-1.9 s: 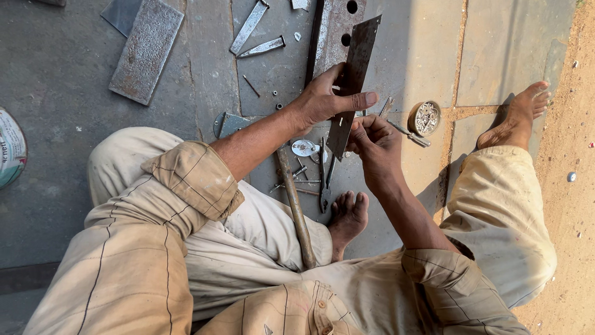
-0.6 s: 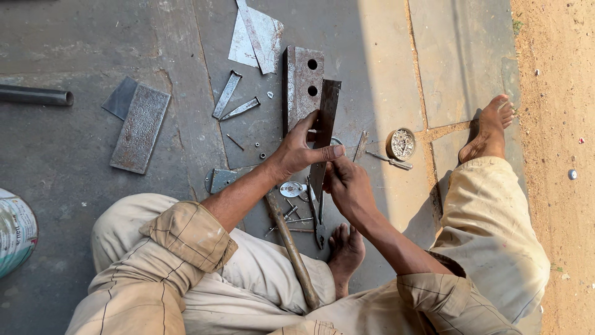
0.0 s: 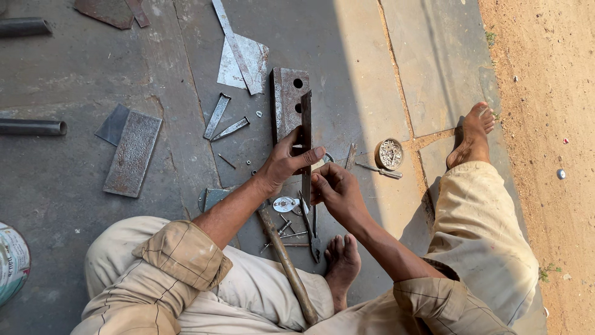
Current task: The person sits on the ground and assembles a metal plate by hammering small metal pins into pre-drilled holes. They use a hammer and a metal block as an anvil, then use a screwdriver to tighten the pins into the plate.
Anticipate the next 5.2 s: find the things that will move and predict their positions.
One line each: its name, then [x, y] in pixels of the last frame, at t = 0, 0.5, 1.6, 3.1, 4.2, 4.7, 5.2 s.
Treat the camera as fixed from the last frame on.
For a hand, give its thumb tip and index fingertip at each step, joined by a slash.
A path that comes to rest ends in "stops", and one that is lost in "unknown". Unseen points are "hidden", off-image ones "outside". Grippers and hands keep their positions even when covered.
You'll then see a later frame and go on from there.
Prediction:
rusty rectangular metal plate: [306, 149] [307, 151] [310, 143] [312, 171] [260, 257] stops
thin screwdriver: [379, 170] [379, 170] [379, 170] [353, 217] [300, 293] [293, 298] [294, 299]
small metal screw: hidden [306, 175] [313, 178] [295, 184] [253, 275] stops
left hand: [320, 151]/[318, 140] [320, 151]/[316, 148] [323, 155]/[323, 140] [309, 146]/[334, 156] [272, 235]/[282, 243] [268, 243]/[281, 249] [271, 243]/[281, 248]
right hand: [314, 174]/[313, 179] [313, 180]/[310, 178] [313, 181]/[312, 180] [357, 234]/[351, 208] [319, 311]/[308, 292] [309, 315]/[299, 295] [314, 316]/[299, 294]

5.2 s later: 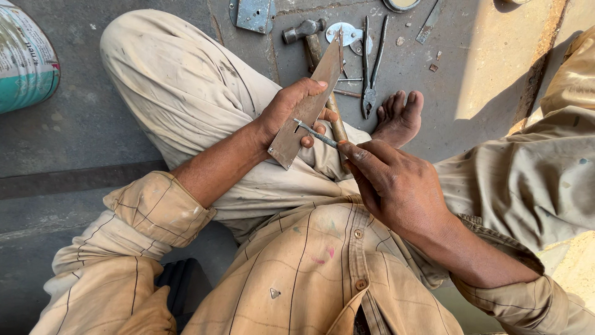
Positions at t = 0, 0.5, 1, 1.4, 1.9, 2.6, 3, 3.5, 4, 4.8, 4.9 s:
rusty rectangular metal plate: [308, 102] [308, 100] [307, 100] [301, 103] [321, 81] [230, 87] outside [350, 271] [300, 125] [332, 98] [332, 94]
thin screwdriver: [337, 145] [337, 144] [338, 143] [335, 143] [363, 163] [368, 48] outside outside [405, 50] [389, 168] [392, 164]
wooden-handled hammer: [329, 97] [329, 97] [329, 97] [329, 97] [329, 97] [335, 58] outside outside [372, 16] stops
small metal screw: [297, 121] [296, 120] [293, 116] [286, 114] [300, 104] [218, 138] outside [321, 300] [280, 155] [309, 135] [308, 131]
left hand: [319, 84]/[329, 95] [318, 85]/[326, 94] [314, 81]/[326, 94] [312, 82]/[326, 110] [328, 73]/[340, 100] [181, 96]/outside outside/[398, 247] outside/[402, 159] [298, 106]/[345, 73] [348, 94]/[364, 110] [344, 93]/[360, 107]
right hand: [355, 168]/[343, 143] [352, 164]/[343, 145] [345, 149]/[337, 139] [340, 147]/[334, 144] [364, 164]/[364, 161] [338, 71]/[357, 69] outside outside [404, 62]/[394, 48] [381, 172]/[382, 158] [383, 172]/[385, 157]

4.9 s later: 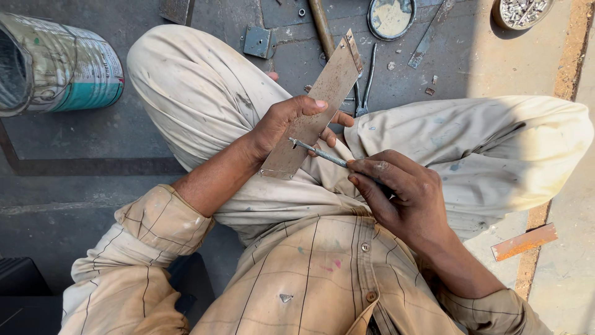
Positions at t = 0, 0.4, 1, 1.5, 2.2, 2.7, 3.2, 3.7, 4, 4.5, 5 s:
left hand: [319, 105]/[347, 123] [323, 103]/[350, 124] [327, 105]/[351, 122] [329, 102]/[350, 115] [330, 110]/[352, 121] [327, 112]/[350, 124] [321, 110]/[348, 122] [316, 111]/[348, 120] [316, 111]/[349, 120] [319, 111]/[349, 122] [323, 113]/[351, 125]
right hand: [354, 179]/[353, 164] [353, 180]/[348, 160] [354, 185]/[348, 164] [354, 184]/[349, 165] [353, 178]/[347, 166] [355, 164]/[345, 171] [342, 170]/[346, 172] [343, 187]/[338, 167] [346, 189]/[343, 170] stops

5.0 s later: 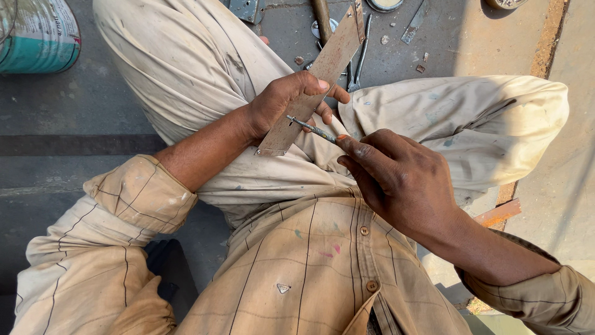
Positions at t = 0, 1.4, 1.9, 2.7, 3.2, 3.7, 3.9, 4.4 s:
rusty rectangular metal plate: [313, 80] [313, 82] [313, 85] [308, 90] [302, 93] [305, 90] [304, 81] [297, 91]
thin screwdriver: [337, 141] [341, 153] [335, 149] [337, 151] [327, 147] [329, 155] [332, 145] [330, 140]
left hand: [320, 85]/[344, 100] [316, 89]/[345, 92] [319, 90]/[345, 95] [316, 93]/[341, 92] [309, 87]/[332, 97] [310, 85]/[335, 97] [309, 79]/[336, 93] [307, 82]/[333, 86]
right hand: [345, 165]/[343, 141] [343, 164]/[344, 152] [354, 181]/[339, 147] [346, 145]/[335, 148] [325, 157]/[324, 158] [334, 151]/[330, 159] [338, 153]/[339, 145] [332, 139]/[332, 140]

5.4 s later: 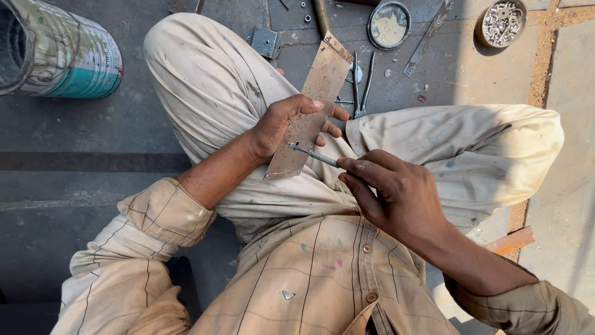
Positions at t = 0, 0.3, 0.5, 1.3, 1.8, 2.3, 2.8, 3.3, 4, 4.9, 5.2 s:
rusty rectangular metal plate: [310, 109] [314, 114] [315, 112] [323, 116] [323, 116] [315, 121] [308, 127] [306, 123] [314, 110] [317, 112] [316, 114]
thin screwdriver: [338, 165] [335, 168] [341, 174] [337, 174] [337, 172] [335, 180] [332, 174] [331, 168] [338, 163] stops
small metal screw: [291, 145] [293, 148] [296, 149] [301, 152] [301, 153] [296, 156] [295, 149] [295, 146] [298, 147] stops
left hand: [314, 103]/[341, 108] [322, 111]/[346, 123] [324, 112]/[346, 122] [331, 117]/[352, 123] [329, 119]/[353, 121] [319, 119]/[344, 124] [316, 114]/[340, 120] [314, 111]/[339, 117] [318, 109]/[347, 117] stops
right hand: [347, 181]/[344, 166] [348, 184]/[339, 165] [350, 170]/[337, 175] [354, 201]/[341, 174] [352, 194]/[344, 171] [337, 189]/[337, 177] [329, 178]/[330, 173] [335, 169]/[335, 170] [347, 186]/[341, 165] [344, 185]/[342, 164] [345, 187]/[342, 169]

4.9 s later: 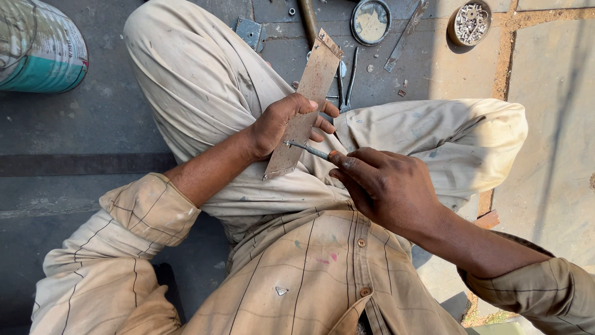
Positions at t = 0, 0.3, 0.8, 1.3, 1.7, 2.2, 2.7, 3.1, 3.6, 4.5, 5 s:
rusty rectangular metal plate: [304, 106] [303, 109] [296, 112] [290, 111] [298, 109] [305, 106] [290, 125] [272, 107] [280, 78] [300, 102] [304, 104]
thin screwdriver: [332, 158] [331, 160] [329, 152] [324, 160] [335, 156] [336, 162] [317, 168] hidden hidden [340, 161] [336, 162]
small metal screw: [288, 142] [288, 143] [288, 133] [271, 139] [284, 134] [290, 144] [273, 148] hidden hidden [283, 138] [288, 143]
left hand: [312, 103]/[335, 112] [309, 104]/[332, 115] [305, 96]/[329, 109] [294, 96]/[317, 98] [302, 102]/[329, 110] [310, 104]/[335, 111] [299, 115]/[324, 119] [286, 105]/[307, 109] [304, 96]/[319, 103] [304, 92]/[331, 91] [313, 100]/[335, 99]
right hand: [336, 178]/[333, 157] [337, 180]/[334, 162] [329, 169]/[329, 155] [333, 178]/[330, 164] [344, 178]/[336, 159] [344, 177]/[337, 160] [325, 187]/[321, 172] [314, 177]/[310, 171] [302, 165]/[295, 164] [349, 175]/[344, 162] [346, 177]/[341, 160]

